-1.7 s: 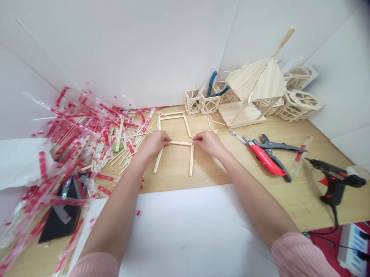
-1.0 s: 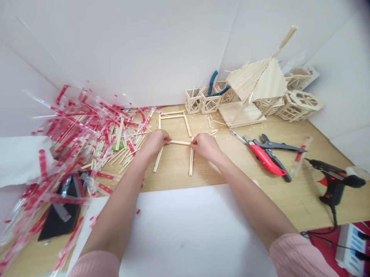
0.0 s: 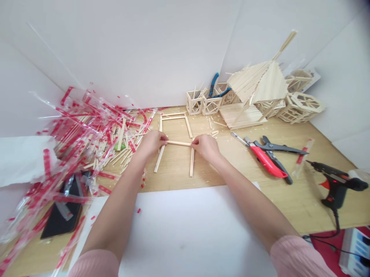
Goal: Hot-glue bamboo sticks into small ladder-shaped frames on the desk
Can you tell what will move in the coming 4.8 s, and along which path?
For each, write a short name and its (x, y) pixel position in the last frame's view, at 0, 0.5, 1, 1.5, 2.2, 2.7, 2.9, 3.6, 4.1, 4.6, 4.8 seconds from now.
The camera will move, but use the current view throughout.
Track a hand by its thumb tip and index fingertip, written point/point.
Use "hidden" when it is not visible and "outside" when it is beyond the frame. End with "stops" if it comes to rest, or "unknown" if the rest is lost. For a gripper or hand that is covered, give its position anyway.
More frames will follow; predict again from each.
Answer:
ladder-shaped bamboo frame: (179, 145) (179, 145) (186, 145) (191, 148) stops
bamboo crossbar stick: (179, 142) (179, 143) (186, 143) (191, 147) (194, 146) (195, 147) (195, 147) (188, 147) (187, 147) (190, 147) (191, 145)
black hot glue gun: (336, 182) (336, 182) (336, 182) (336, 182) (336, 182) (347, 177) (300, 169) (202, 154) (200, 153) (208, 151) (213, 150)
left hand: (167, 143)/(168, 141) (167, 143)/(167, 141) (173, 147)/(172, 145) (179, 153)/(178, 152) (185, 150)/(182, 147) (185, 151)/(185, 150) (184, 151)/(186, 149) (185, 148)/(186, 149) stops
right hand: (194, 145)/(193, 145) (192, 146)/(193, 145) (200, 144)/(200, 141) (204, 148)/(205, 145) outside (325, 178)/(325, 179) (280, 174)/(275, 172) (196, 161)/(200, 164) (194, 160)/(200, 166) (202, 158)/(208, 165) (206, 156)/(213, 164)

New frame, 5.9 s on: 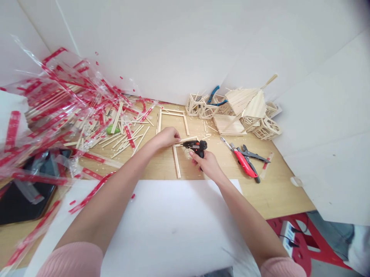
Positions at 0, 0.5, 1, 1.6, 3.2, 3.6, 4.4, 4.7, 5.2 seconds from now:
bamboo crossbar stick: (187, 139) (187, 139) (187, 139) (187, 140) (198, 137) (196, 140) (194, 143) stops
black hot glue gun: (197, 146) (195, 146) (192, 146) (211, 146) (235, 153) stops
left hand: (180, 141)/(180, 143) (180, 141)/(180, 143) (179, 141)/(179, 143) (179, 141)/(180, 142) (189, 136)/(186, 140) (184, 139)/(182, 143) (186, 143)/(182, 147) (185, 142)/(184, 144) (181, 142)/(183, 144)
right hand: (190, 152)/(193, 160) (189, 153)/(192, 162) (186, 152)/(189, 161) (204, 151)/(206, 158) (238, 166)/(240, 163) (212, 142)/(207, 141) (203, 143)/(200, 142) stops

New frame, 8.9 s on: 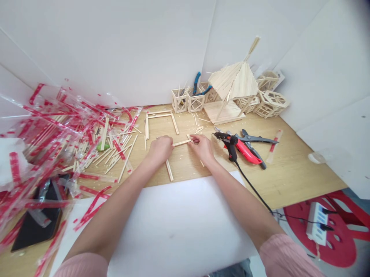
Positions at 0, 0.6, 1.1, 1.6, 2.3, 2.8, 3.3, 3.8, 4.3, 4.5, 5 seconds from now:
long bamboo stick: hidden hidden hidden hidden hidden hidden hidden hidden hidden (118, 126) (161, 127)
short bamboo offcut: (145, 143) (145, 143) (145, 145) (145, 146) (151, 145) (153, 140) stops
short bamboo stick: hidden hidden hidden hidden hidden hidden hidden (116, 116) (144, 151) (152, 161) (152, 161)
left hand: (172, 146)/(170, 146) (172, 146)/(171, 147) (167, 145)/(169, 141) (148, 142)/(149, 143) (152, 142)/(147, 144) (136, 143)/(138, 140) (117, 137)/(122, 134) (119, 125)/(121, 123) (131, 142)/(133, 142) (131, 132)/(133, 130) (161, 122)/(155, 122)
right hand: (190, 143)/(190, 138) (189, 142)/(189, 141) (193, 143)/(192, 137) (194, 142)/(193, 138) (194, 143)/(193, 138) (194, 143)/(192, 139) (194, 143)/(193, 139) (193, 143)/(192, 140) (194, 143)/(193, 140) (194, 143)/(192, 139) (175, 139)/(172, 135)

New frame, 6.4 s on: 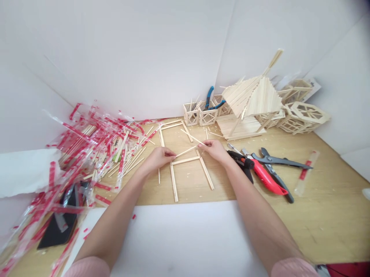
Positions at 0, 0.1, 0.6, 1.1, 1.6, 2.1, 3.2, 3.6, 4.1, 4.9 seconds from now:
long bamboo stick: (194, 138) (196, 137) (192, 141) (148, 141) hidden hidden hidden hidden hidden hidden
left hand: (176, 158)/(177, 158) (177, 159)/(177, 159) (176, 159)/(177, 159) (146, 145)/(148, 142) (169, 157)/(171, 156) (171, 158)/(172, 158) (170, 158)/(171, 159) (165, 156)/(167, 155) (170, 159)/(171, 159) (170, 158)/(171, 159)
right hand: (199, 146)/(199, 149) (200, 144)/(201, 147) (197, 148)/(197, 150) (195, 150)/(193, 152) (195, 153)/(192, 151) (195, 154)/(192, 152) (201, 151)/(199, 152) stops

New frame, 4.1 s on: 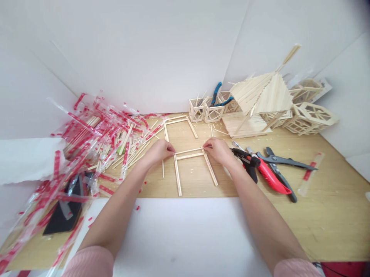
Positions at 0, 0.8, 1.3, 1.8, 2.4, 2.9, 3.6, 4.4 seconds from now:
dark gray cutting shears: (283, 160) (283, 160) (283, 160) (283, 160) (283, 160) (283, 160) (282, 161) (261, 210)
long bamboo stick: (190, 150) (189, 150) (190, 150) (190, 150) (193, 146) (199, 141) (214, 143) (246, 182)
left hand: (174, 153)/(175, 154) (175, 153)/(175, 154) (175, 153)/(175, 154) (175, 153)/(175, 154) (192, 149)/(196, 147) (194, 146)/(193, 146) (203, 156)/(203, 148) (232, 194)/(222, 189)
right hand: (206, 147)/(203, 148) (205, 148)/(202, 148) (204, 148)/(202, 149) (204, 148)/(202, 149) (197, 146)/(194, 148) (204, 143)/(197, 139) (279, 176)/(290, 157) (268, 239)/(262, 207)

